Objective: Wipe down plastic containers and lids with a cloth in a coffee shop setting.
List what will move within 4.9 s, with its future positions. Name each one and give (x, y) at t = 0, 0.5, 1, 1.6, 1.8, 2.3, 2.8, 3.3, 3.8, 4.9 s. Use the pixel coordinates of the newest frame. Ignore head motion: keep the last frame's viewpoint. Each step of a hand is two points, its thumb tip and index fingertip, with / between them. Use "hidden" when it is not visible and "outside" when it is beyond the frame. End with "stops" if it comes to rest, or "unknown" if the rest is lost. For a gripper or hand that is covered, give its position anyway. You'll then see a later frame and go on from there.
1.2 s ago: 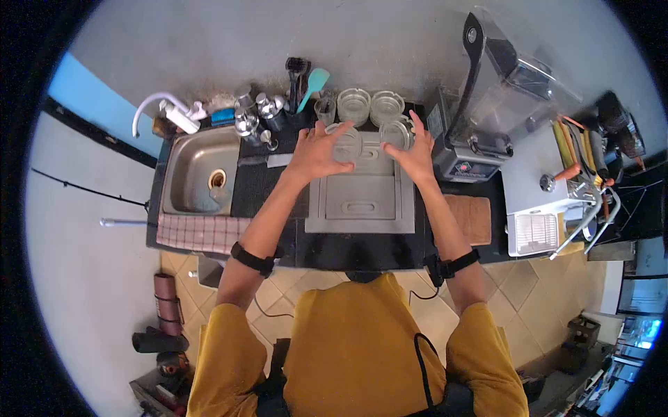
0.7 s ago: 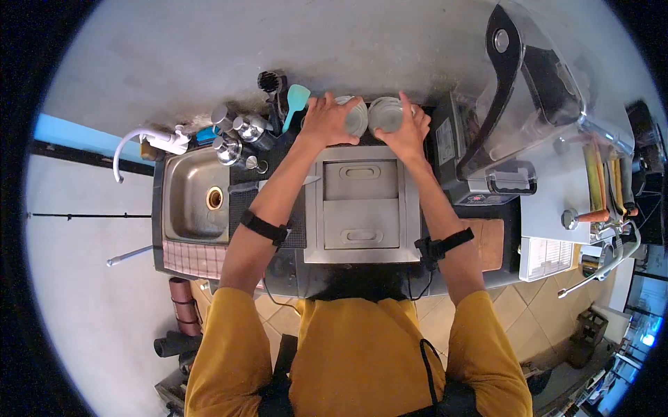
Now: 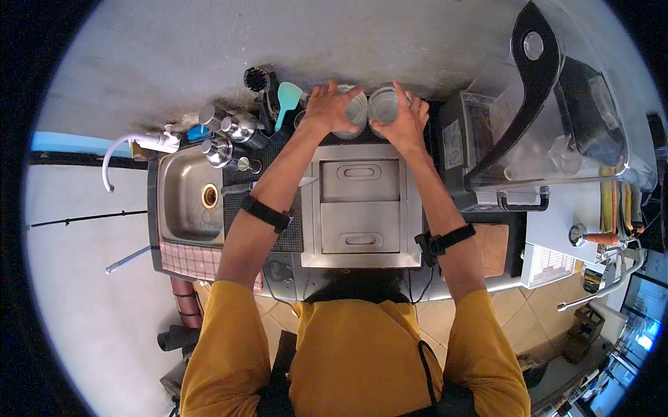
right hand: (373, 125)/(397, 82) (372, 126)/(398, 84) (373, 125)/(398, 83) (374, 124)/(397, 84) (372, 125)/(397, 84) (371, 122)/(400, 82) (407, 179)/(402, 170) (418, 329)/(415, 320) (374, 400)/(375, 396) outside

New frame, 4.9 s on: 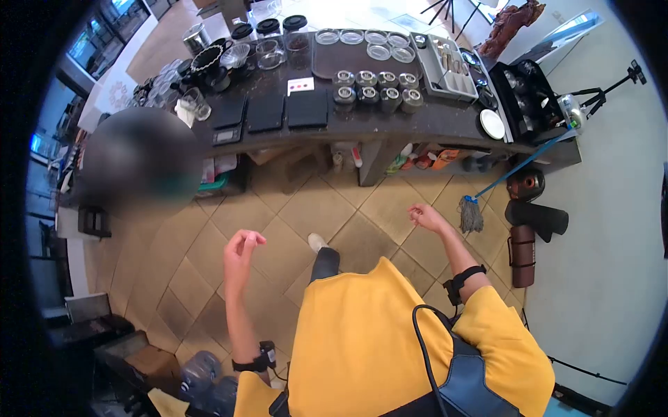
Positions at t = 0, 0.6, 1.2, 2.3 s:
left hand: (251, 234)/(257, 241) (341, 71)/(342, 62) (376, 55)/(380, 40) (385, 57)/(385, 39)
right hand: (412, 214)/(408, 213) (420, 85)/(419, 79) (399, 59)/(400, 41) (397, 60)/(393, 46)

